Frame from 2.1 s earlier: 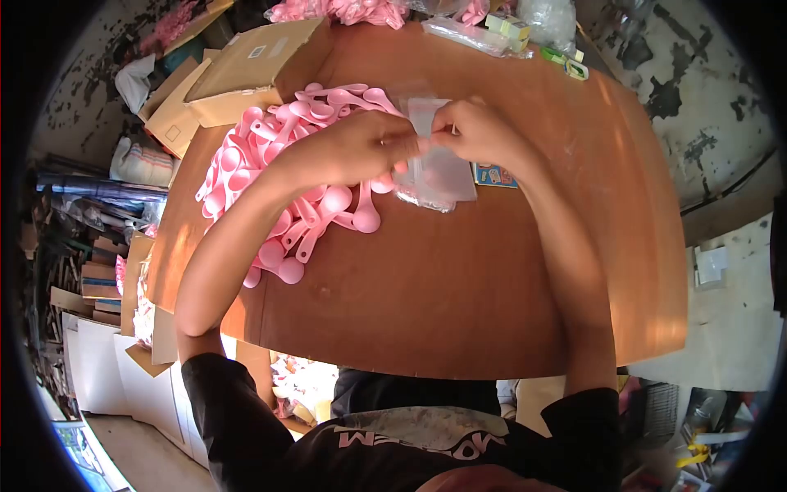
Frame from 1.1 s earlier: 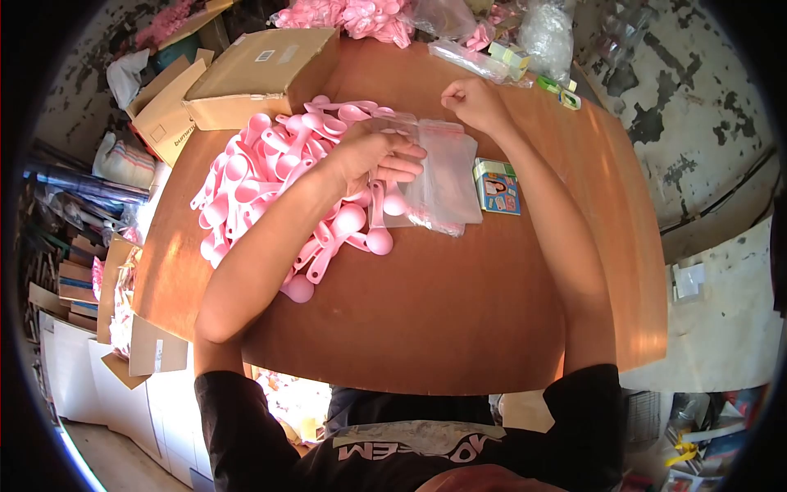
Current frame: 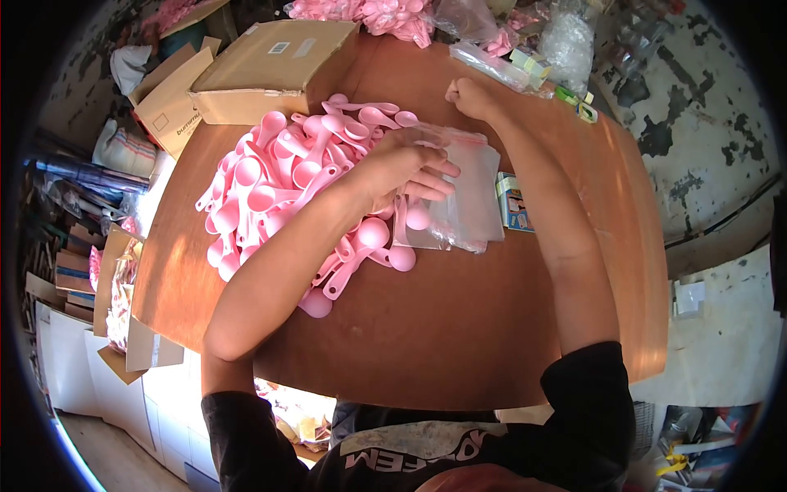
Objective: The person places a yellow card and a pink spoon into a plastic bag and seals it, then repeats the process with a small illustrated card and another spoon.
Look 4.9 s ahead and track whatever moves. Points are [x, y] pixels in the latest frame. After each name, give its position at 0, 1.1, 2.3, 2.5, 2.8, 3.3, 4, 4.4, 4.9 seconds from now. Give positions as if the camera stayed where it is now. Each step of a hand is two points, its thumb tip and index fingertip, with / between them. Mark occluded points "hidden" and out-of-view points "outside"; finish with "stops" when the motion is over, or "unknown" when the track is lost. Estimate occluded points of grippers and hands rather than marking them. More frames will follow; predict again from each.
clear plastic bag: [424, 194] [435, 201] [446, 199] [454, 205] [456, 202] [460, 192] [458, 164] [441, 127] [473, 152]
yellow-backed illustrated card: [518, 210] [518, 210] [547, 135] [502, 96] [486, 131] [494, 108] [486, 145] [476, 116] [516, 98]
left hand: [442, 155]/[446, 150] [454, 156]/[454, 150] [468, 163]/[475, 158] [474, 176]/[487, 162] [472, 170]/[477, 168] [475, 175]/[480, 167] [466, 154]/[473, 151] [456, 131]/[439, 122] [470, 150]/[472, 128]
right hand: [452, 99]/[449, 101] [650, 224]/[655, 223] [589, 147]/[585, 144] [557, 105]/[548, 102] [533, 124]/[527, 123] [546, 105]/[541, 102] [535, 124]/[521, 133] [519, 116]/[488, 115] [568, 105]/[561, 101]

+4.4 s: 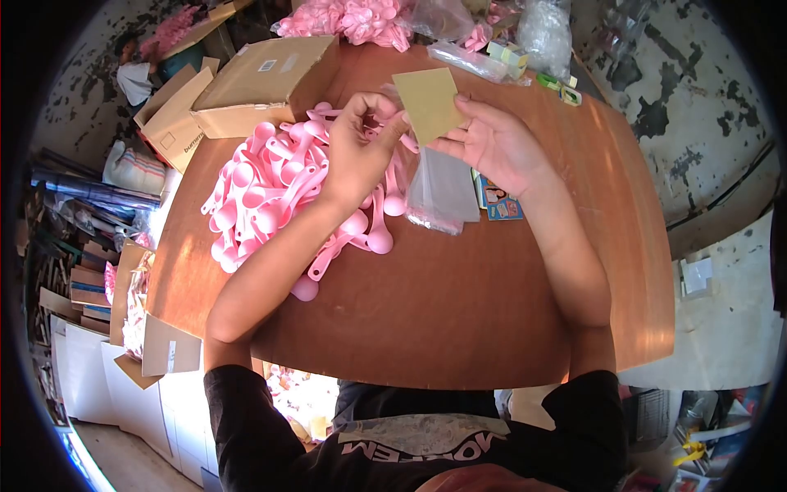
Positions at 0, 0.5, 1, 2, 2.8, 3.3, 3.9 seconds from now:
clear plastic bag: [393, 117] [427, 135] [428, 137] [441, 166] [349, 119] [341, 119] [352, 118]
yellow-backed illustrated card: [429, 105] [464, 83] [437, 132] [439, 172] [324, 106] [311, 109] [311, 104]
pink plastic spoon: hidden hidden hidden hidden hidden [385, 129] [442, 130]
left hand: [407, 119]/[392, 113] [421, 133]/[426, 116] [436, 138]/[442, 125] [440, 138]/[428, 99] [338, 88]/[353, 90] [310, 85]/[332, 89] [313, 85]/[329, 76]
right hand: [458, 96]/[433, 100] [504, 77]/[500, 75] [468, 117]/[470, 104] [457, 163]/[442, 162] [412, 159]/[377, 141] [400, 134]/[405, 131] [436, 118]/[430, 137]

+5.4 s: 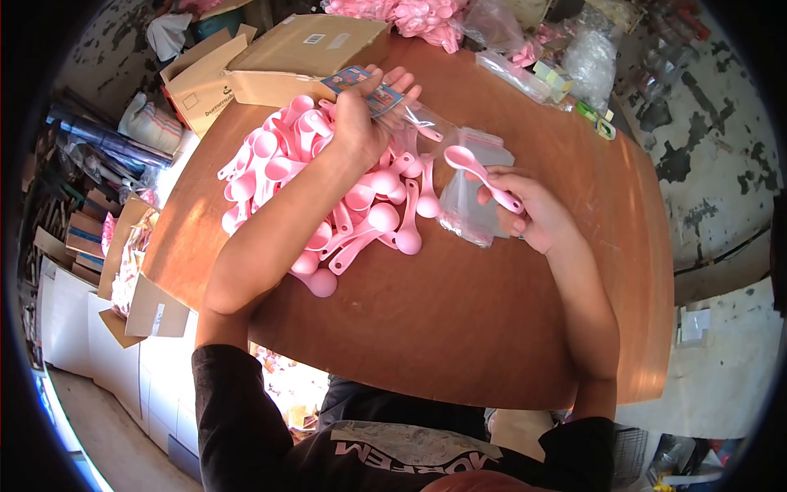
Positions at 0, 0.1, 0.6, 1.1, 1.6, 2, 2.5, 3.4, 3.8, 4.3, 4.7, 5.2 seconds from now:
clear plastic bag: [396, 111] [399, 108] [408, 111] [409, 112] [441, 127] [502, 124] [518, 156] [522, 191] [511, 203] [513, 220] [507, 163] [497, 171]
yellow-backed illustrated card: [364, 91] [365, 90] [376, 91] [375, 92] [405, 103] [447, 130] [510, 177] [506, 211] [487, 221] [474, 235] [491, 183] [486, 195]
pink plastic spoon: [482, 176] [479, 177] [455, 171] [448, 162] [450, 136] [517, 121] [515, 149] [515, 176] [508, 190] [497, 208] [501, 150] [497, 162]
left hand: [375, 73]/[377, 68] [377, 74]/[379, 68] [389, 74]/[395, 69] [389, 72]/[395, 70] [433, 97]/[443, 99] [440, 91]/[460, 125] [485, 109]/[467, 78] [542, 142]/[540, 136] [518, 175]/[528, 161] [527, 187]/[537, 172] [528, 114]/[531, 103] [521, 129]/[515, 129]
right hand: [496, 180]/[477, 182] [495, 183]/[475, 182] [482, 202]/[444, 170] [479, 195]/[449, 166] [479, 160]/[480, 138] [550, 110]/[542, 111] [552, 98]/[552, 100] [577, 118]/[581, 110] [552, 155]/[558, 144] [584, 155]/[583, 154] [676, 163]/[663, 154] [553, 168]/[536, 142]

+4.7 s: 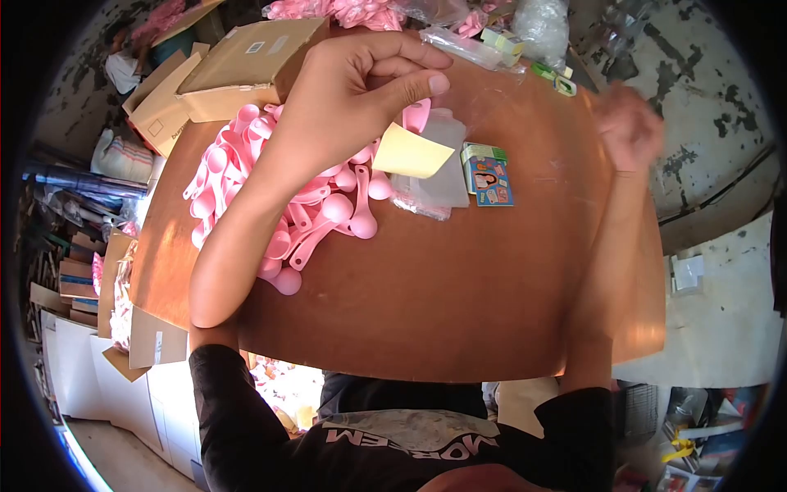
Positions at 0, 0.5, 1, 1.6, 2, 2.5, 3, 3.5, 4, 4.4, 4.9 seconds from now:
clear plastic bag: [424, 129] [422, 140] [465, 124] [448, 116] [450, 113] [455, 115] [448, 124] [440, 109] hidden hidden hidden
yellow-backed illustrated card: [412, 153] [415, 166] [463, 149] [443, 135] [450, 135] [454, 135] [445, 142] [436, 128] hidden hidden hidden
pink plastic spoon: [416, 118] [420, 131] [447, 105] [431, 98] [433, 91] [435, 76] [430, 87] [419, 66] hidden hidden hidden
left hand: [436, 75]/[441, 65] [439, 93]/[435, 95] [451, 112]/[454, 74] [437, 81]/[439, 74] [432, 69]/[434, 61] [419, 62]/[428, 47] [396, 72]/[425, 65] [424, 90]/[427, 41] [271, 407]/[292, 394] [335, 422]/[348, 369] [543, 237]/[542, 211]
right hand: [633, 104]/[617, 96] [478, 125]/[461, 103] [479, 72]/[478, 69] [476, 76]/[468, 72] [473, 75]/[467, 68] [501, 67]/[484, 56] [501, 85]/[476, 77] [483, 110]/[471, 65] [514, 91]/[501, 53] [453, 101]/[439, 74] [476, 67]/[474, 57]

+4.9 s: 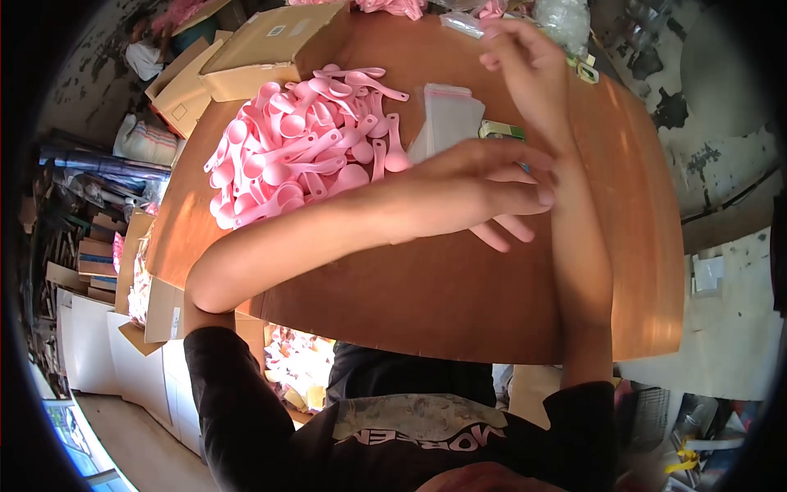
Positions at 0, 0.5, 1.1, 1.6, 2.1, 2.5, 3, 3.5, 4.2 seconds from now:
stack of clear plastic bags: [448, 121] [449, 133] [440, 130] [433, 119] [503, 99] [477, 157] [444, 127] [435, 122] [433, 135]
left hand: [551, 196]/[553, 176] [435, 156]/[443, 142] [438, 185]/[437, 178] [445, 184]/[433, 175] [425, 72]/[448, 60] [439, 116]/[458, 66] [432, 101]/[467, 90] [432, 90]/[459, 59] [396, 158]/[405, 107]
right hand: [485, 38]/[483, 29] [455, 99]/[444, 80] [447, 114]/[451, 93] [452, 100]/[445, 87] [556, 57]/[545, 43] [501, 174]/[502, 156] [414, 189]/[422, 178] [442, 147]/[441, 138] [451, 121]/[453, 120]

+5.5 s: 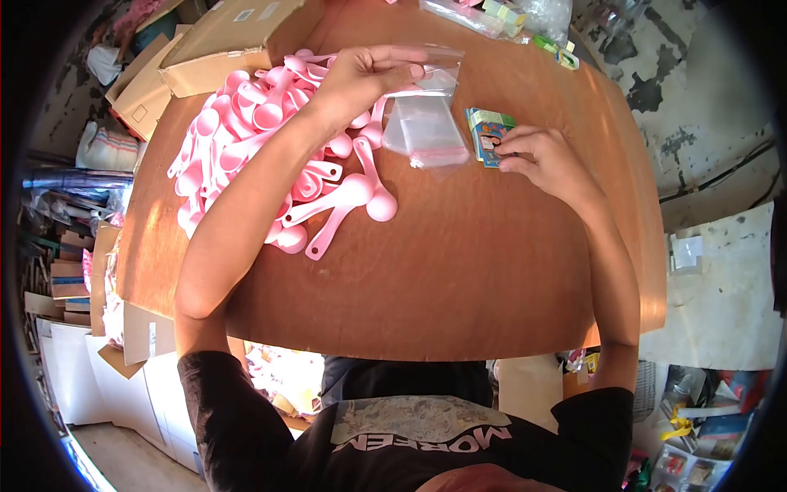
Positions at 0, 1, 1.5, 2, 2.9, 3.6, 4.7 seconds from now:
clear plastic bag: [421, 74] [437, 64] [445, 76] [442, 99] [469, 34] outside outside
yellow-backed illustrated card: [496, 144] [473, 59] [466, 56] [432, 101] hidden hidden [330, 4]
pink plastic spoon: [375, 124] [375, 124] [375, 124] hidden hidden [374, 118] outside
left hand: [422, 70]/[427, 61] [463, 61]/[472, 30] [481, 41]/[481, 26] [490, 40]/[495, 36] outside/[508, 15] outside outside
right hand: [504, 166]/[502, 148] [502, 40]/[500, 32] [500, 24]/[500, 18] [477, 78]/[467, 71] [512, 21]/[496, 2] [395, 91]/[376, 86] [514, 9]/outside

